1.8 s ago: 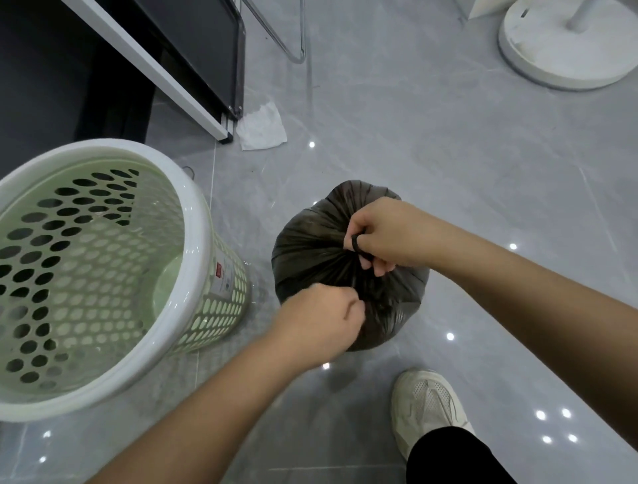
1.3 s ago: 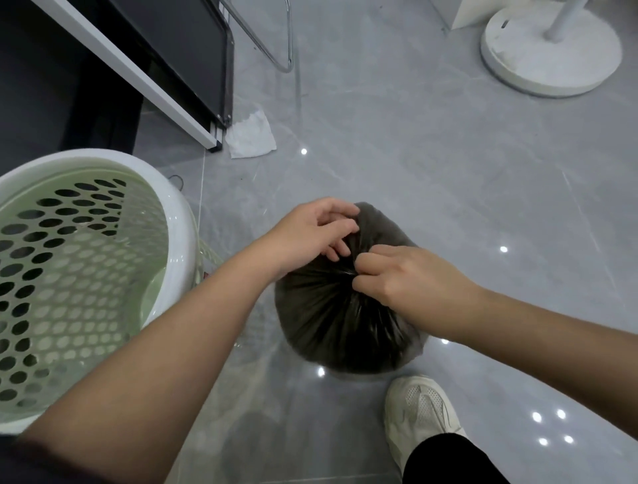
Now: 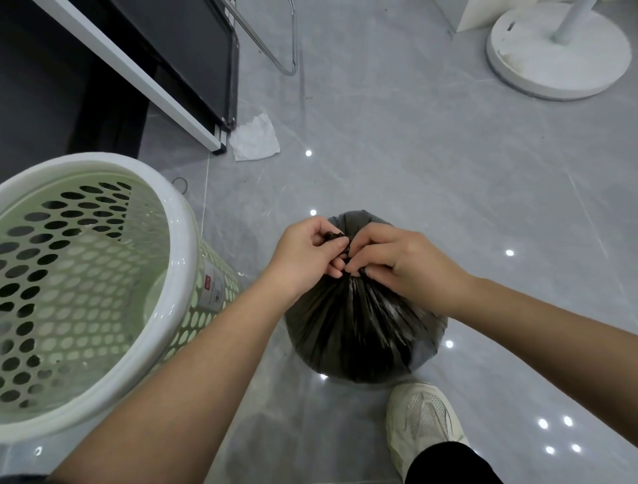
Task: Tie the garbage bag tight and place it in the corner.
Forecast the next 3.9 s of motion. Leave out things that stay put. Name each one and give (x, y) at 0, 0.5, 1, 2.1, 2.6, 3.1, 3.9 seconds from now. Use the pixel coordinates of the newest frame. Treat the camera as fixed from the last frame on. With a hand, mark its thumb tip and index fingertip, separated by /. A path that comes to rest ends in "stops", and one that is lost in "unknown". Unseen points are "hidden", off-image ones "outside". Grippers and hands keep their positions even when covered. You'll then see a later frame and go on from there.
dark garbage bag: (361, 301) (347, 294) (335, 298) (325, 283) stops
left hand: (344, 241)/(342, 241) (335, 236)/(335, 235) (326, 230)/(325, 232) (325, 256)/(327, 256) (324, 254)/(328, 253) (327, 255)/(328, 253) (333, 257)/(334, 262)
right hand: (358, 264)/(349, 269) (349, 255)/(343, 251) (338, 251)/(337, 236) (337, 251)/(327, 242) (330, 262)/(330, 261) (337, 252)/(334, 255) (339, 256)/(341, 262)

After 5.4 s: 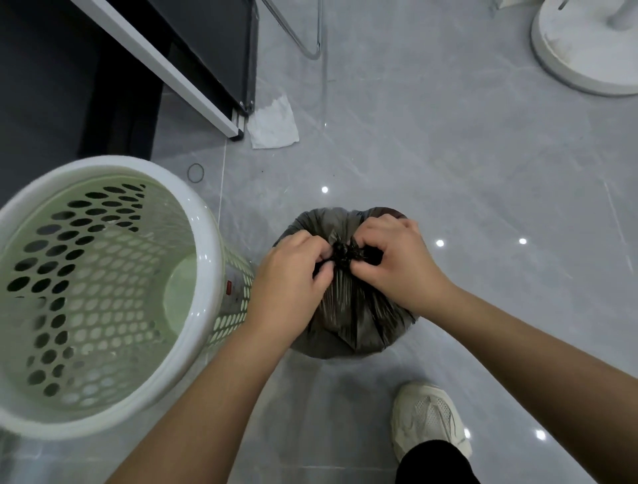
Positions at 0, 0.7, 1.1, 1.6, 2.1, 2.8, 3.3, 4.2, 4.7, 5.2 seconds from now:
dark garbage bag: (345, 284) hidden hidden hidden hidden hidden hidden hidden hidden outside

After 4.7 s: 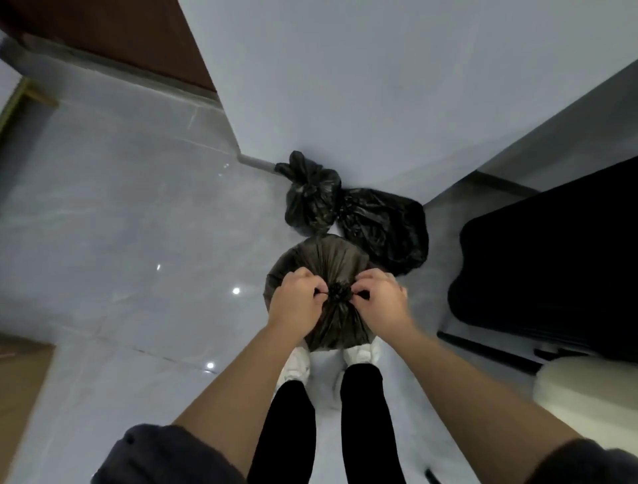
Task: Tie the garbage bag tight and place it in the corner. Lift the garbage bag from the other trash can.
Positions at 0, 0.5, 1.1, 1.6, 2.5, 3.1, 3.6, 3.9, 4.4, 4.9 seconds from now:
dark garbage bag: (332, 289) (376, 248) (373, 233) (377, 240) (377, 240) (377, 240) (377, 240) (377, 240) (377, 240) hidden
left hand: (324, 292)/(325, 292) (371, 234)/(373, 234) (366, 231)/(368, 222) (375, 283)/(386, 276) outside outside outside outside outside outside
right hand: (352, 295)/(349, 291) (392, 238)/(389, 238) (389, 231)/(388, 225) (398, 308)/(394, 297) outside outside outside outside outside outside

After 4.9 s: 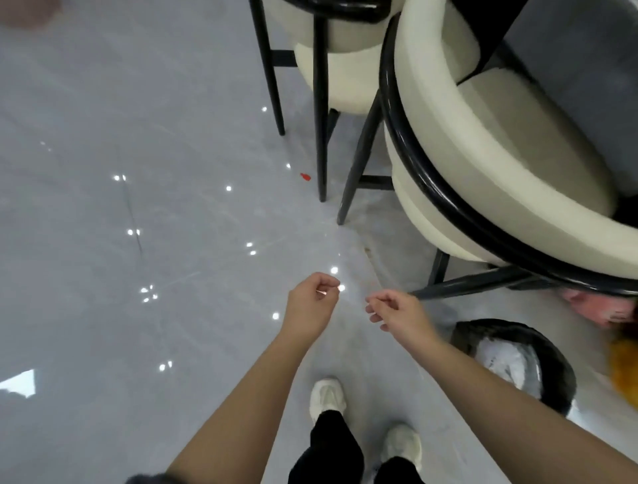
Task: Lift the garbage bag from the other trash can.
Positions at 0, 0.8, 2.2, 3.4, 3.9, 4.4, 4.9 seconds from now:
black garbage bag: (516, 364) (516, 364) (494, 374) (479, 367) (477, 359) (470, 362) (528, 350)
beige plastic trash can: (513, 369) (513, 369) (513, 369) (513, 369) (513, 369) (492, 356) (545, 355)
left hand: (333, 290)/(340, 286) (412, 355)/(412, 356) (461, 355)/(451, 349) (451, 375)/(442, 376) (441, 361)/(431, 361) (453, 374)/(439, 371) (510, 370)/(503, 375)
right hand: (371, 301)/(364, 301) (438, 340)/(435, 341) (477, 330)/(469, 327) (534, 360)/(544, 362) (559, 345)/(551, 345) (536, 364)/(548, 363) (598, 360)/(601, 354)

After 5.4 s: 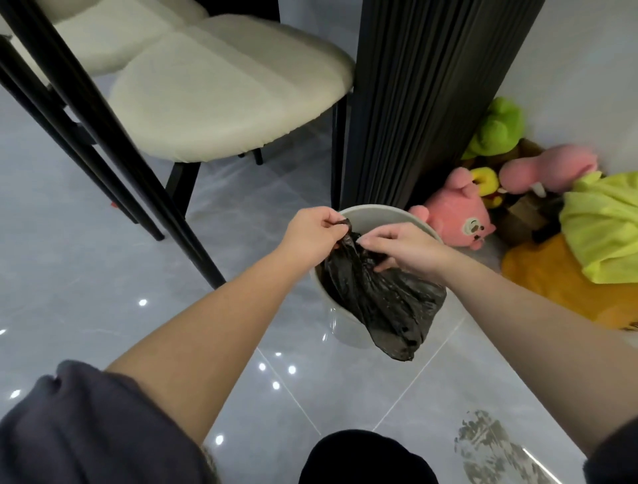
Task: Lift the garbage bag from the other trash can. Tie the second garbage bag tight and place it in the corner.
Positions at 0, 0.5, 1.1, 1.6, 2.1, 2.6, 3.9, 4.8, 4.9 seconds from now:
black garbage bag: (379, 291) (380, 289) (377, 284) (375, 286) (361, 274) (387, 244) (253, 147) (225, 345) (229, 350)
beige plastic trash can: (373, 271) (373, 271) (373, 271) (373, 271) (373, 271) (384, 273) (393, 263) stops
left hand: (346, 226)/(350, 226) (331, 251)/(355, 218) (307, 248)/(295, 248) (322, 257)/(321, 239) (323, 263)/(317, 259) (331, 273)/(325, 278) (258, 258)/(236, 184) (180, 294)/(195, 301) (199, 319)/(201, 299)
right hand: (359, 245)/(355, 246) (373, 273)/(375, 267) (374, 255)/(379, 245) (369, 272)/(360, 230) (347, 239)/(349, 247) (386, 196)/(383, 205) (230, 41)/(234, 60) (244, 291)/(259, 309) (254, 296)/(269, 311)

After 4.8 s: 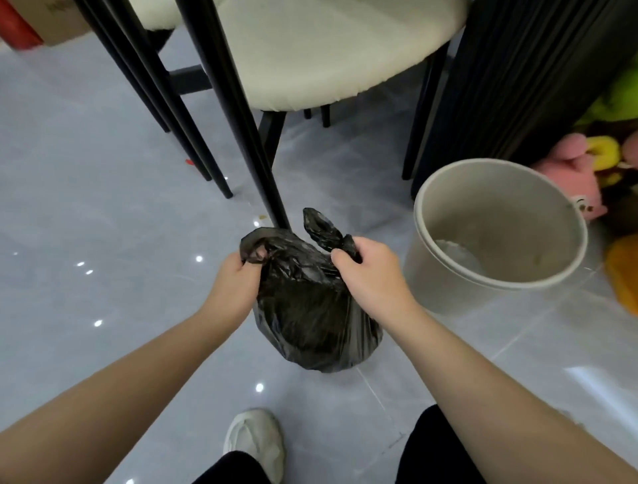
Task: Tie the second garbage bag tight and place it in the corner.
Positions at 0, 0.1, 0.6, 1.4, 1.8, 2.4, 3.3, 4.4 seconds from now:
black garbage bag: (314, 299) (318, 305) (315, 296) (310, 300) (314, 314) (330, 296) (332, 317) (368, 343)
left hand: (272, 244)/(285, 253) (292, 270)/(292, 251) (300, 264)/(310, 257) (294, 265)/(301, 260) (293, 255)/(294, 246) (329, 282)/(326, 252) (316, 259)/(327, 257) (366, 291)/(373, 295)
right hand: (335, 248)/(351, 268) (343, 254)/(361, 271) (343, 250)/(362, 269) (350, 270)/(353, 228) (329, 296)/(326, 269) (368, 233)/(354, 232) (325, 252)/(313, 264) (370, 250)/(368, 251)

